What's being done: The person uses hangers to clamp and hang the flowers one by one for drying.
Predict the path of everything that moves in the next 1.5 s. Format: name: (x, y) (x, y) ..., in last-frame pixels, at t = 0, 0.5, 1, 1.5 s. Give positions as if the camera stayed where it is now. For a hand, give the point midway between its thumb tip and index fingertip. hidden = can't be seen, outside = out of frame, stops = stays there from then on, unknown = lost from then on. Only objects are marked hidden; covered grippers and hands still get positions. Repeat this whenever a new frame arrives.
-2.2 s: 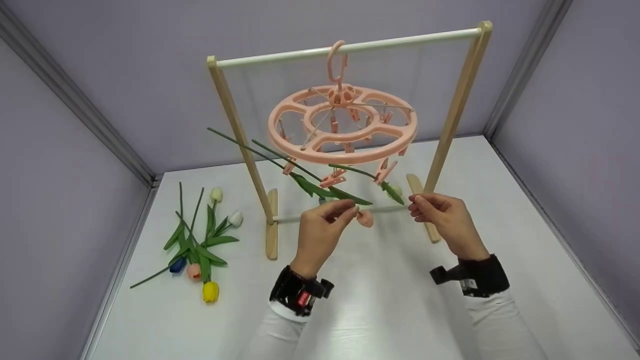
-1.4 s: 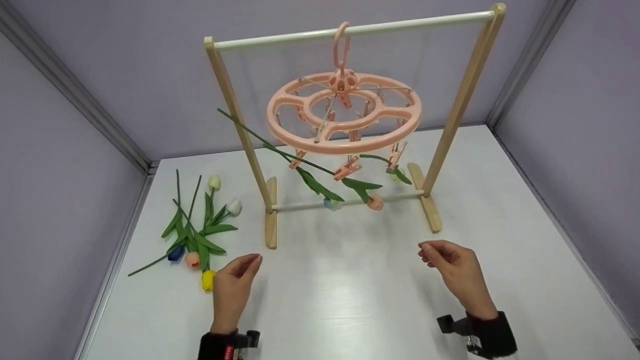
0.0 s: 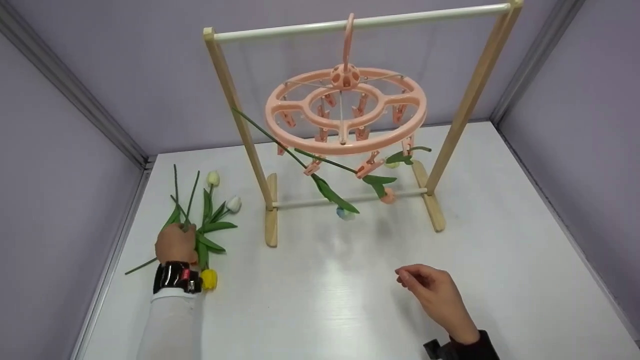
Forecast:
yellow tulip: (200, 241) (200, 239) (197, 237) (204, 225)

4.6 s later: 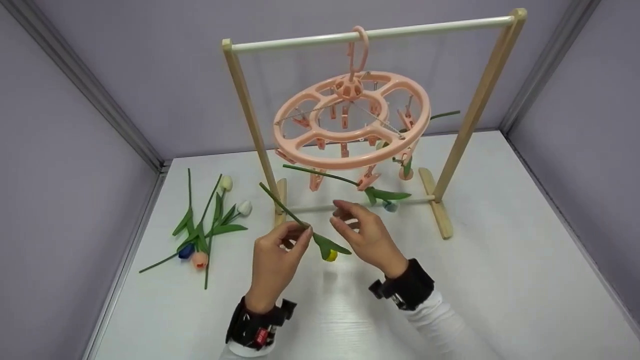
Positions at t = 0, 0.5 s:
right hand: (334, 210) (317, 179)

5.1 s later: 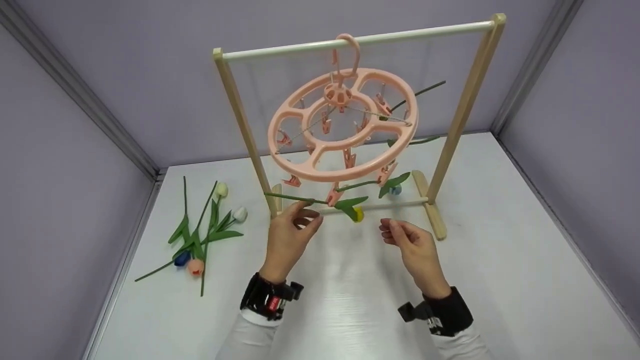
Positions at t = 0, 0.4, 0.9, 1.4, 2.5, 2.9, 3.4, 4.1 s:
pink tulip: (196, 233) (196, 233) (196, 233) (196, 233) (196, 233) (196, 233) (205, 200) (211, 193)
left hand: (321, 208) (291, 230) (225, 243) (204, 252) (206, 250) (201, 225) (202, 219) (218, 219)
right hand: (385, 221) (391, 237) (390, 251) (390, 256) (389, 260) (385, 258) (375, 249) (357, 252)

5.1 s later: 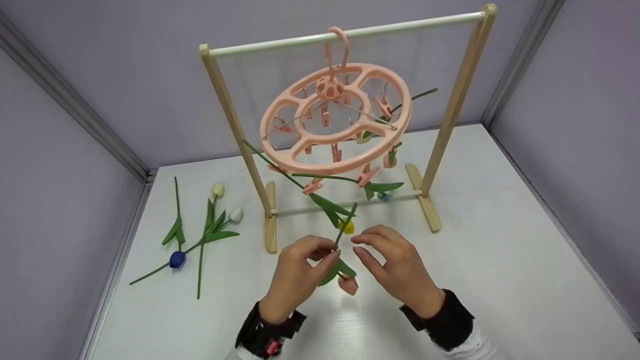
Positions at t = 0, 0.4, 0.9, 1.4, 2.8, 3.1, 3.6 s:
pink tulip: hidden (355, 257) (361, 258) (362, 255) (364, 249) (368, 248) (371, 243)

